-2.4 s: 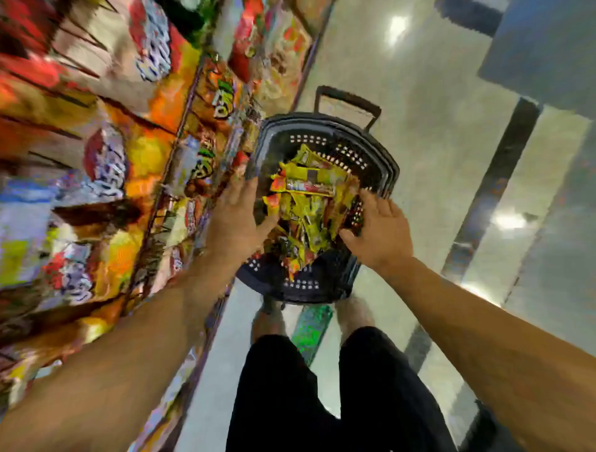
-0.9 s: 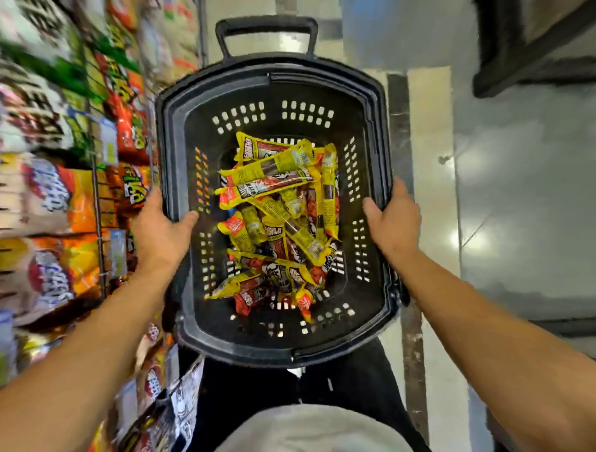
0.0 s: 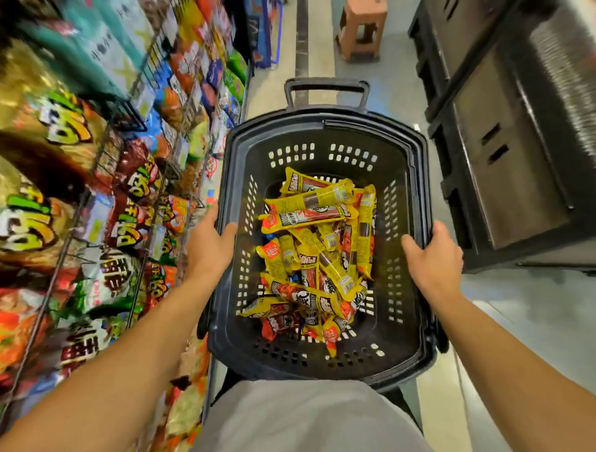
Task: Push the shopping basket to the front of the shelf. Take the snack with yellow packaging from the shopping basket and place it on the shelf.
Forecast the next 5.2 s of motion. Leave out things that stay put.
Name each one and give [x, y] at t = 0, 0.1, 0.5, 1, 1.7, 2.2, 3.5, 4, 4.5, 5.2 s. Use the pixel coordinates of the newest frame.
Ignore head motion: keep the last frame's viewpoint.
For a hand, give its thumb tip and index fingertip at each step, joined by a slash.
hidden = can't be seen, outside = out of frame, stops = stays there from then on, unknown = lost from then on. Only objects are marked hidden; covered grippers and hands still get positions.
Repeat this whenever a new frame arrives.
black shopping basket: [321, 244] [323, 215] [346, 116] [346, 22] outside outside outside outside stops
left hand: [233, 220]/[212, 197] [240, 187]/[220, 166] [285, 80]/[268, 66] outside outside outside outside outside outside outside
right hand: [408, 235]/[424, 242] [406, 204]/[422, 210] [410, 106]/[427, 106] [397, 4]/[414, 2] outside outside outside outside outside outside

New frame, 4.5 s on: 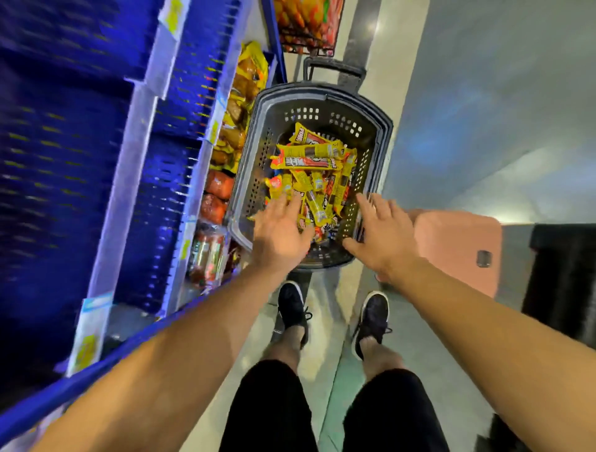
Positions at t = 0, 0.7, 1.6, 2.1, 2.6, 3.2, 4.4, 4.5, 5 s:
yellow sausage snack pack: [305, 163] [305, 163] [305, 163] [305, 163] [262, 171] [238, 189] [276, 212] [273, 211] [262, 209]
yellow sausage snack pack: [310, 150] [310, 150] [310, 150] [310, 150] [310, 150] [310, 150] [296, 151] [299, 153] [303, 172]
left hand: [313, 225]/[295, 194] [367, 335]/[315, 289] [312, 229]/[270, 216] [324, 201]/[301, 202] [323, 204]/[299, 208] [340, 206]/[325, 207] [306, 207]/[292, 204] [305, 208]/[292, 205] [305, 207]/[300, 203]
right hand: [341, 235]/[361, 190] [402, 302]/[375, 225] [351, 186]/[314, 147] [330, 175]/[307, 156] [318, 180]/[311, 169] [351, 219]/[334, 202] [313, 157]/[299, 146] [313, 161]/[303, 148] [316, 172]/[311, 181]

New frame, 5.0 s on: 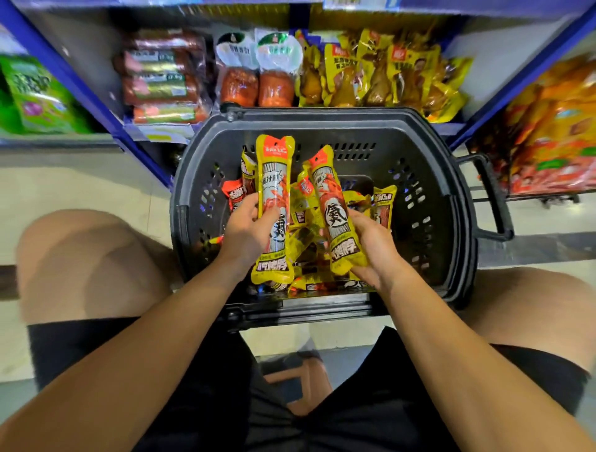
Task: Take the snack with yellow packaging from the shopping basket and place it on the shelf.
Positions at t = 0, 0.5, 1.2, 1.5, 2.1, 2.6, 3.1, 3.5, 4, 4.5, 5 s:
yellow sausage snack pack: [274, 207] [280, 192] outside outside outside outside [519, 14] outside outside outside outside
yellow sausage snack pack: [334, 211] [351, 195] outside outside outside outside outside stops
left hand: [281, 204]/[285, 196] [296, 214]/[293, 184] [424, 22]/outside outside outside [471, 8]/outside [483, 93]/[486, 25] [483, 6]/outside outside outside outside
right hand: [343, 211]/[327, 212] [347, 212]/[343, 196] [562, 18]/outside outside outside outside outside outside outside outside outside

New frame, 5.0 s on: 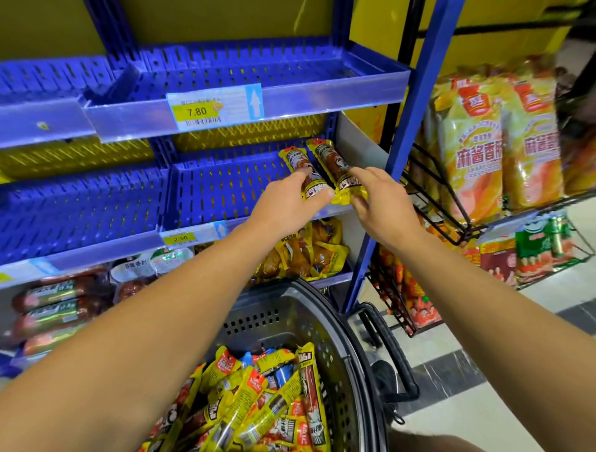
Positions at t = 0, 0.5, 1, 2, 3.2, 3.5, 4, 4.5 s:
yellow sausage snack pack: hidden hidden hidden [214, 410] [175, 417] [160, 415] [155, 419] [172, 409]
yellow sausage snack pack: [233, 415] [233, 415] [233, 415] [233, 415] [233, 415] [233, 415] [231, 416] [245, 400]
left hand: [332, 188]/[310, 164] [295, 270]/[278, 220] [174, 438]/[179, 372] [168, 436]/[163, 391] [169, 426]/[174, 415] [166, 436]/[165, 407] [159, 444]/[159, 415] [167, 427]/[172, 391]
right hand: [356, 196]/[351, 166] [318, 291]/[324, 245] [233, 422]/[236, 367] [233, 381]/[233, 384] outside/[194, 443] outside/[199, 435] [209, 417]/[251, 397] [240, 380]/[235, 375]

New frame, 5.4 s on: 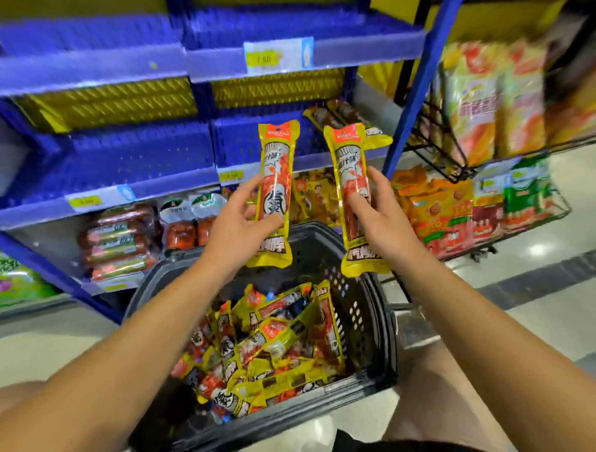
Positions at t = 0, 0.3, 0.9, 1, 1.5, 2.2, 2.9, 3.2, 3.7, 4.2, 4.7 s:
yellow sausage snack pack: [275, 192] [292, 150] [293, 135] [296, 134] [306, 127] stops
yellow sausage snack pack: [354, 198] [378, 153] [384, 142] [386, 142] [380, 137] [370, 150] [265, 141] [266, 138] [275, 134] [278, 133] [270, 136]
left hand: [284, 217]/[268, 177] [298, 150]/[291, 133] [307, 152]/[297, 126] [309, 148]/[300, 124] [322, 140]/[310, 118] [325, 159]/[323, 136] [264, 161]/[255, 139] [272, 142]/[258, 135] [281, 144]/[273, 122] [288, 143]/[275, 119] [258, 248]/[251, 214]
right hand: [347, 191]/[362, 163] [360, 173]/[383, 125] [377, 151]/[393, 123] [377, 149]/[393, 122] [371, 144]/[386, 117] [374, 155]/[382, 136] [318, 152]/[332, 127] [316, 145]/[327, 126] [320, 147]/[320, 128] [317, 154]/[320, 124] [282, 267]/[282, 230]

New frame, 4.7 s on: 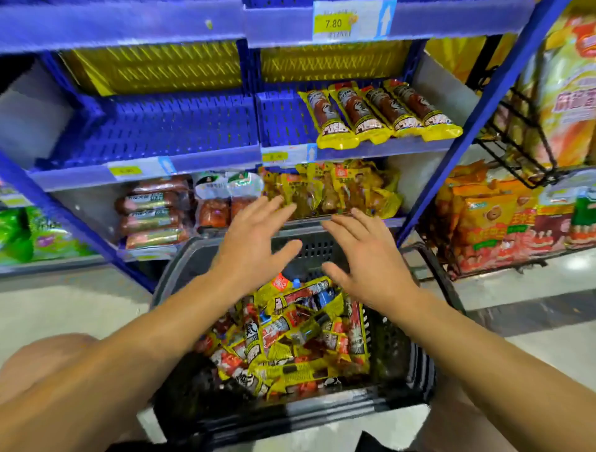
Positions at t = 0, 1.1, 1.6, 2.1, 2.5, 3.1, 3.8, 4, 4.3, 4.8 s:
yellow sausage snack pack: [251, 334] [254, 320] [260, 311] [263, 311] [259, 312] [261, 311] [245, 316] [244, 310] [254, 277] [284, 172]
yellow sausage snack pack: [357, 328] [357, 328] [357, 328] [357, 328] [346, 321] [331, 307] [306, 299] [310, 283] [324, 245] [384, 151]
left hand: [300, 241]/[294, 203] [233, 326]/[225, 292] [266, 316]/[264, 305] [269, 312]/[269, 299] [266, 313]/[266, 304] [271, 313]/[268, 306] [253, 325]/[252, 308] [250, 323]/[251, 302] [256, 297]/[264, 272] [292, 174]/[272, 146]
right hand: [323, 264]/[325, 223] [253, 348]/[261, 329] [263, 357]/[267, 316] [324, 309]/[342, 295] [327, 299]/[346, 297] [335, 293]/[341, 282] [316, 334]/[316, 329] [312, 345]/[304, 324] [321, 320]/[321, 288] [364, 210]/[373, 192]

